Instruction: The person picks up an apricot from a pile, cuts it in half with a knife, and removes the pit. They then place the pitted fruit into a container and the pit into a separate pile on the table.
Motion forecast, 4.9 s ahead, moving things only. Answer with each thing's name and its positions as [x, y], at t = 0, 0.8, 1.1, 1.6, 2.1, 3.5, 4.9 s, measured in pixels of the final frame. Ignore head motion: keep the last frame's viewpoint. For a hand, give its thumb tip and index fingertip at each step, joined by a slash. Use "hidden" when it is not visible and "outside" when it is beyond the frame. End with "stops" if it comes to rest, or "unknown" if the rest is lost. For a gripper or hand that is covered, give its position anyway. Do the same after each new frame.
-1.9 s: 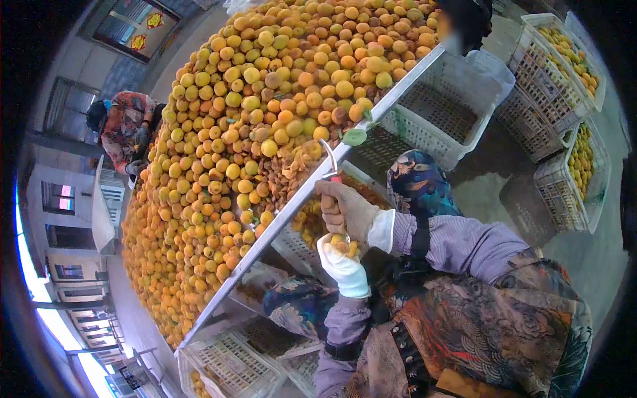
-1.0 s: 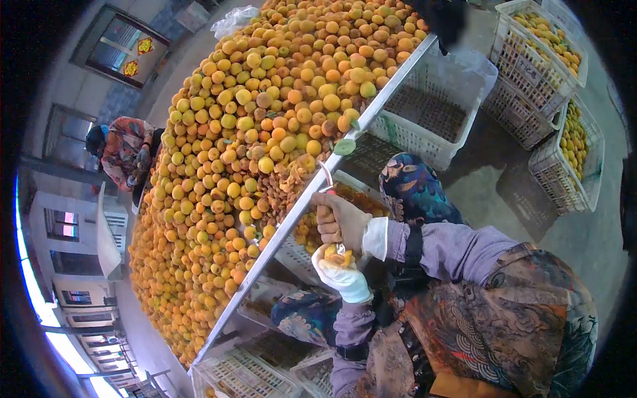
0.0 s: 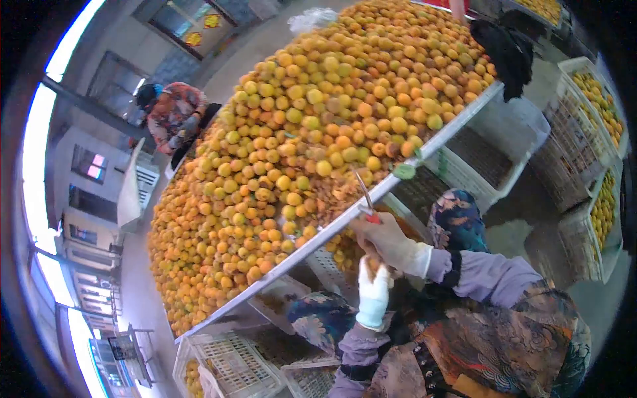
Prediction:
red-handled pitting knife: [371, 216] [373, 205] [376, 202] [373, 190] [365, 215] [377, 209] [377, 215]
cut apricot: [374, 265] [372, 261] [368, 258] [370, 265] [382, 271] [382, 270] [390, 276]
left hand: [384, 266]/[377, 253] [383, 265]/[365, 252] [374, 264]/[364, 249] [374, 268]/[371, 250] [384, 275]/[388, 265] [382, 273]/[382, 258] [390, 277]/[396, 263]
right hand: [351, 222]/[358, 238] [359, 207]/[370, 222] [361, 201]/[367, 218] [359, 192]/[367, 217] [347, 231]/[357, 241] [360, 219]/[363, 228] [364, 220]/[382, 239]

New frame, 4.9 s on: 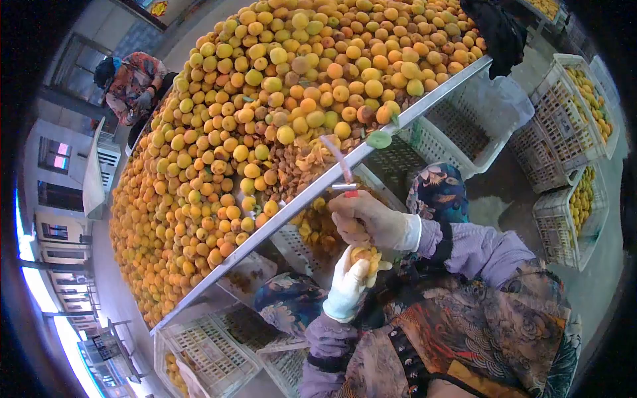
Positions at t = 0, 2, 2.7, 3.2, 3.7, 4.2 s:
red-handled pitting knife: [350, 193] [322, 219] [351, 160] [326, 197] [304, 207] [322, 201]
cut apricot: [364, 260] [355, 264] [330, 245] [353, 256] [343, 253] [301, 218]
left hand: [366, 262]/[371, 245] [332, 250]/[353, 251] [297, 234]/[338, 228] [323, 233]/[352, 232] [316, 244]/[335, 223] [274, 206]/[304, 197]
right hand: [334, 199]/[356, 221] [315, 234]/[322, 243] [331, 167]/[326, 189] [308, 212]/[314, 224] [287, 219]/[291, 229] [303, 219]/[305, 204]

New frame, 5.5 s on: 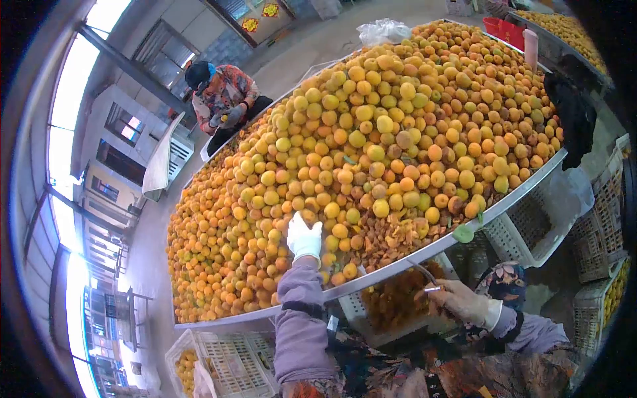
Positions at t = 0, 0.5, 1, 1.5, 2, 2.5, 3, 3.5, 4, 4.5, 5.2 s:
red-handled pitting knife: [434, 287] [425, 290] [413, 308] [422, 319] [419, 327] [418, 330] [413, 322] [410, 317] [410, 318] [408, 317] [404, 314]
orange apricot: [308, 217] [305, 229] [375, 306] [393, 325] [391, 331] [391, 333] [395, 329] [394, 322] [393, 321] [395, 326] [391, 319]
left hand: [320, 223]/[297, 213] [313, 232]/[297, 224] [364, 307]/[368, 285] [386, 324]/[388, 298] [394, 330]/[388, 303] [398, 329]/[392, 307] [390, 320]/[397, 305] [386, 315]/[399, 300] [381, 314]/[399, 299] [382, 316]/[404, 306] [385, 308]/[399, 303]
right hand: [428, 294]/[422, 297] [418, 300]/[414, 300] [409, 316]/[412, 320] [413, 330]/[419, 328] [409, 337]/[414, 335] [407, 342]/[415, 337] [405, 327]/[409, 323] [399, 325]/[404, 321] [399, 325]/[400, 321] [398, 325]/[400, 320] [395, 320]/[401, 317]

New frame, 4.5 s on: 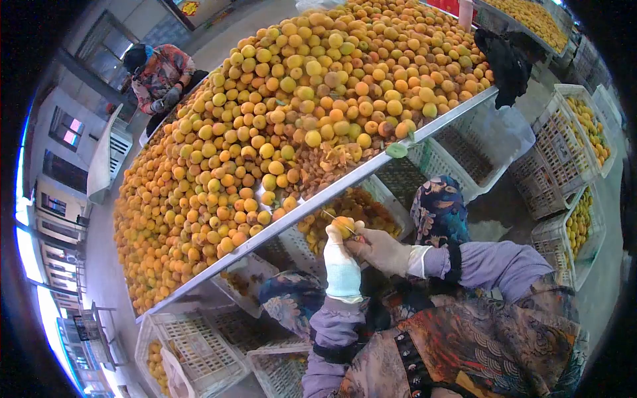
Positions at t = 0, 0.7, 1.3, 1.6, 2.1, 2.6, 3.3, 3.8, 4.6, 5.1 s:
red-handled pitting knife: [356, 234] [352, 232] [357, 233] [368, 214] [354, 221] [357, 220] [359, 177] [354, 219] [354, 209] [375, 190]
orange apricot: [342, 227] [337, 224] [340, 225] [350, 234] [344, 239] [325, 240] [356, 254] [370, 259] stops
left hand: [328, 229]/[350, 220] [330, 222]/[344, 219] [340, 227]/[344, 221] [358, 238]/[344, 223] [342, 237]/[343, 232] [305, 238]/[325, 228] [325, 245]/[360, 237] [349, 243]/[376, 246] [353, 240]/[379, 244] [349, 242]/[377, 255]
right hand: [348, 242]/[350, 241] [344, 238]/[350, 238] [350, 245]/[360, 257] [352, 221]/[363, 227] [345, 230]/[350, 233] [348, 232]/[350, 230] [347, 192]/[353, 219] [337, 245]/[349, 244] [338, 229]/[350, 237] [365, 188]/[372, 205]

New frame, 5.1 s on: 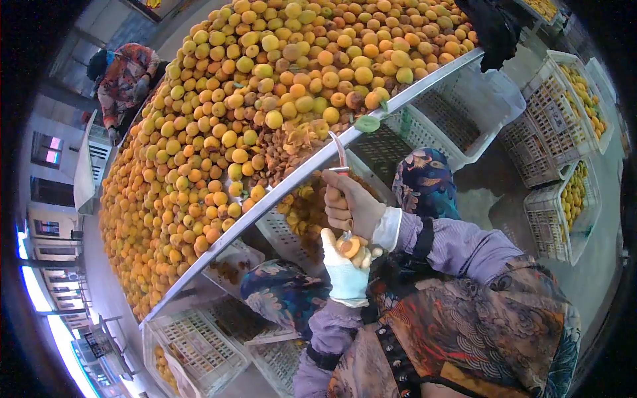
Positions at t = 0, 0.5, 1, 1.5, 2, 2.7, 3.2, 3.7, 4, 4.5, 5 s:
red-handled pitting knife: [341, 174] [335, 186] [344, 182] [340, 187] [338, 185] [326, 164] [324, 157] [313, 194] [317, 187] [319, 171] [322, 173]
orange apricot: [348, 247] [349, 250] [351, 250] [342, 248] [339, 250] [312, 236] [306, 230] [307, 211] [302, 207] [254, 207] hidden
left hand: [319, 232]/[351, 245] [323, 236]/[347, 246] [335, 238]/[347, 240] [326, 236]/[342, 232] [325, 241]/[333, 240] [289, 232]/[306, 220] [311, 223]/[306, 216] [314, 225]/[295, 198] [307, 217]/[295, 196] [253, 209]/[252, 199] [228, 180]/[219, 171]
right hand: [329, 173]/[339, 192] [319, 191]/[333, 214] [325, 186]/[337, 205] [322, 194]/[330, 209] [322, 187]/[333, 208] [304, 161]/[318, 186] [302, 161]/[310, 177] [302, 215]/[311, 198] [301, 207]/[311, 198] [304, 179]/[303, 186] [307, 184]/[312, 185]

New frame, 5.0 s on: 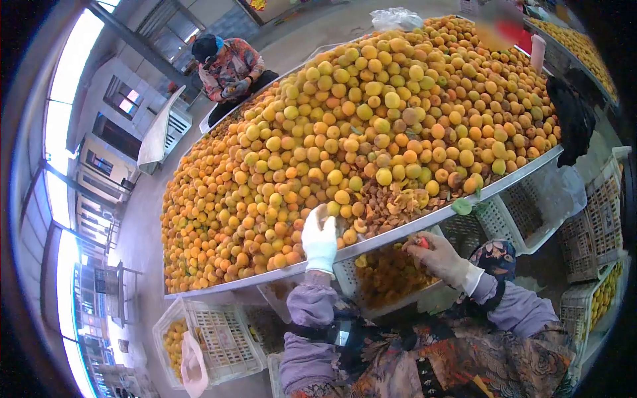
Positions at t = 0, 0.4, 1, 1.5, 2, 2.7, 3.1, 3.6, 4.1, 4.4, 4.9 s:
red-handled pitting knife: [421, 243] [424, 246] [410, 252] [409, 279] [406, 281] [405, 284] [402, 285] [395, 277] stops
yellow apricot: hidden [322, 210] [348, 234] [379, 267] [379, 270] [379, 272] [379, 271] [380, 267] [384, 268] stops
left hand: [332, 218]/[324, 207] [339, 218]/[324, 200] [348, 246]/[343, 223] [371, 282]/[377, 256] [380, 282]/[378, 255] [383, 284]/[380, 258] [381, 280]/[376, 258] [375, 270]/[383, 260] [372, 272]/[389, 259] [371, 271]/[386, 256] [377, 270]/[391, 258]
right hand: [408, 249]/[408, 249] [418, 254]/[417, 249] [409, 260]/[405, 266] [408, 287]/[406, 295] [407, 288]/[405, 297] [405, 291]/[402, 302] [401, 292]/[402, 305] [393, 281]/[394, 294] [394, 283]/[385, 287] [397, 285]/[397, 298] [398, 283]/[395, 295]

